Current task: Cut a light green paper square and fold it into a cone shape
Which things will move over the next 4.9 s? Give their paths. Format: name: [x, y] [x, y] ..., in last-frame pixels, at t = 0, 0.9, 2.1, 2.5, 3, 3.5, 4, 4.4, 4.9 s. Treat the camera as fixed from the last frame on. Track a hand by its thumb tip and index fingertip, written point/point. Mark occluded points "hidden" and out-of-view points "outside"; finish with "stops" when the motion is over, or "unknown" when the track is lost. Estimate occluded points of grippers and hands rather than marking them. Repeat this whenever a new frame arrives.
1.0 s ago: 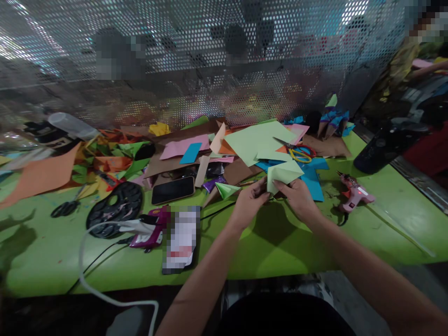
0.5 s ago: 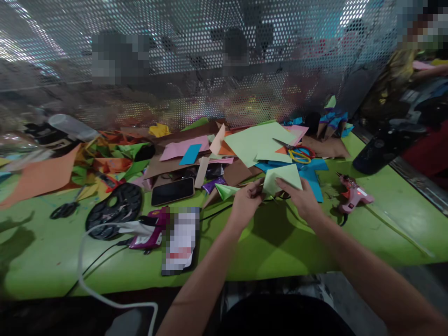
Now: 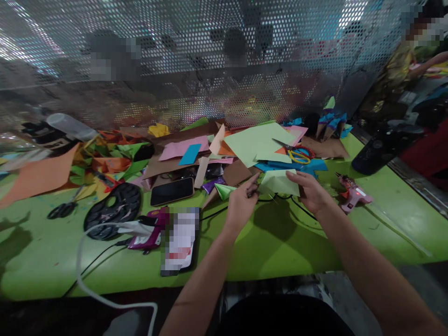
light green paper square: [279, 183] [278, 185] [274, 190] [274, 191] [272, 194] [274, 198] [273, 199] [272, 187] [275, 197]
left hand: [258, 195]/[259, 173] [255, 197]/[263, 173] [255, 184]/[256, 186] [260, 186]/[264, 184] [263, 190]/[265, 191] [267, 192]/[268, 194] [266, 190]/[265, 199] [253, 180]/[254, 190] [262, 186]/[264, 185]
right hand: [285, 174]/[282, 177] [274, 185]/[273, 175] [280, 181]/[284, 182] [277, 185]/[279, 186] [274, 188]/[274, 190] [272, 189]/[272, 190] [273, 187]/[272, 188] [279, 187]/[275, 173] [278, 186]/[275, 183]

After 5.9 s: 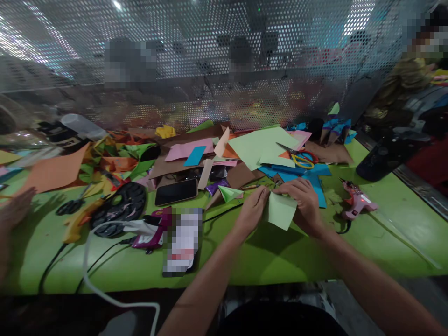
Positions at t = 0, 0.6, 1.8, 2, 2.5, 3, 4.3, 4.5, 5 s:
light green paper square: [281, 210] [284, 205] [278, 204] [280, 207] [280, 207] [279, 203] [273, 193] [273, 197] [275, 200]
left hand: [269, 189]/[265, 200] [272, 193]/[269, 202] [269, 189]/[267, 198] [267, 188]/[266, 197] [268, 188]/[268, 198] [270, 191]/[273, 186] [262, 187]/[266, 181] [262, 187]/[264, 184] [264, 188]/[264, 188]
right hand: [279, 192]/[274, 195] [284, 191]/[278, 191] [280, 192]/[273, 192] [280, 191]/[274, 192] [281, 190]/[272, 191] [278, 191]/[273, 190] [282, 189]/[286, 185] [284, 185]/[287, 184] [290, 185]/[289, 181]

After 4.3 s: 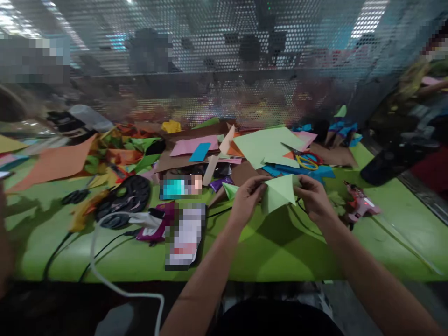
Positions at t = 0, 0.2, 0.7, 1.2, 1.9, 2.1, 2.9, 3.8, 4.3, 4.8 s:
left hand: [268, 185]/[271, 180] [267, 185]/[269, 183] [270, 187]/[270, 187] [270, 188]/[268, 190] [271, 191]/[271, 192] [271, 190]/[270, 192] [270, 190]/[270, 190] [273, 190]/[270, 184] [270, 188]/[267, 189] [273, 192]/[271, 193]
right hand: [288, 188]/[292, 185] [290, 185]/[293, 184] [296, 185]/[295, 181] [298, 182]/[297, 179] [290, 181]/[289, 181] [292, 180]/[291, 180] [301, 172]/[291, 179] [287, 185]/[291, 180] [285, 188]/[290, 184] [282, 188]/[282, 191]

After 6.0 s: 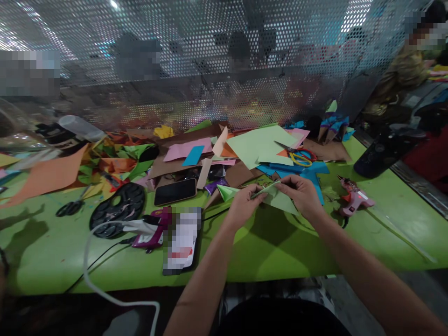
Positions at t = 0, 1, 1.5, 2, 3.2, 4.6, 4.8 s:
light green paper square: [278, 197] [265, 196] [262, 191] [264, 195] [262, 191] [273, 197] [274, 197]
left hand: [268, 194]/[265, 197] [263, 188]/[260, 193] [258, 185]/[255, 190] [263, 188]/[259, 194] [259, 186]/[255, 192] [260, 187]/[259, 189] [257, 186]/[257, 188]
right hand: [275, 184]/[278, 187] [269, 194]/[273, 195] [274, 190]/[274, 190] [272, 191]/[273, 193] [273, 191]/[274, 190] [275, 187]/[280, 190] [277, 185]/[281, 189]

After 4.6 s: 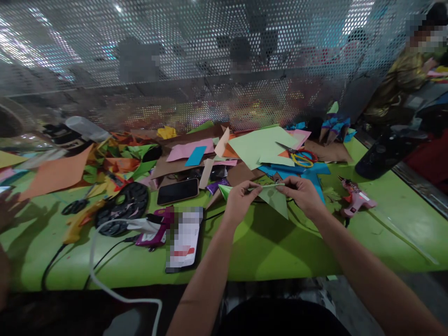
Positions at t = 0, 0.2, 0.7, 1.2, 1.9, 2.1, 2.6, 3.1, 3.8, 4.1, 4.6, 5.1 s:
light green paper square: [274, 197] [275, 197] [275, 197] [268, 191] [265, 198] [265, 197] [264, 196] [266, 194] [266, 191] [267, 191] [267, 193] [270, 187]
left hand: [262, 187]/[261, 189] [259, 186]/[259, 189] [253, 182]/[253, 189] [267, 190]/[269, 189] [267, 192]/[267, 189] [265, 191]/[269, 187] [262, 188]/[272, 189] [271, 191]/[268, 192] [269, 190]/[265, 192] [270, 190]/[268, 191] [270, 191]/[269, 192] [269, 193]/[264, 199]
right hand: [276, 187]/[281, 190] [278, 185]/[283, 189] [278, 185]/[283, 188] [277, 186]/[278, 188] [279, 192]/[275, 187] [280, 191]/[276, 187] [280, 191]/[275, 189] [278, 189]/[272, 187] [279, 182]/[278, 187] [278, 184]/[279, 190] stops

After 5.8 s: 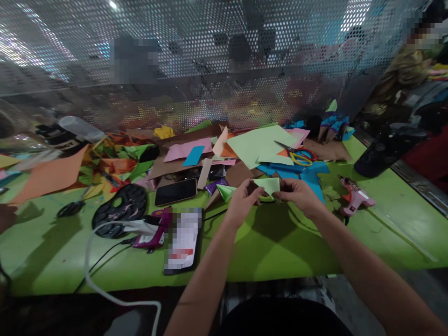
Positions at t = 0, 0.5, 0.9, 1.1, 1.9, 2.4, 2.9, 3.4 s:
light green paper square: [268, 187] [269, 189] [271, 184] [277, 185] [284, 193] [272, 180] [276, 181] [279, 175]
left hand: [265, 187]/[263, 187] [266, 189]/[268, 193] [269, 193]/[269, 201] [271, 197]/[270, 204] [274, 199]/[269, 208] [266, 190]/[260, 201] [266, 191]/[261, 201] [262, 186]/[259, 196]
right hand: [273, 195]/[276, 194] [271, 192]/[275, 192] [272, 191]/[275, 189] [272, 190]/[275, 190] [285, 174]/[281, 185] [274, 186]/[281, 192] [273, 188]/[275, 190] [279, 180]/[284, 187]

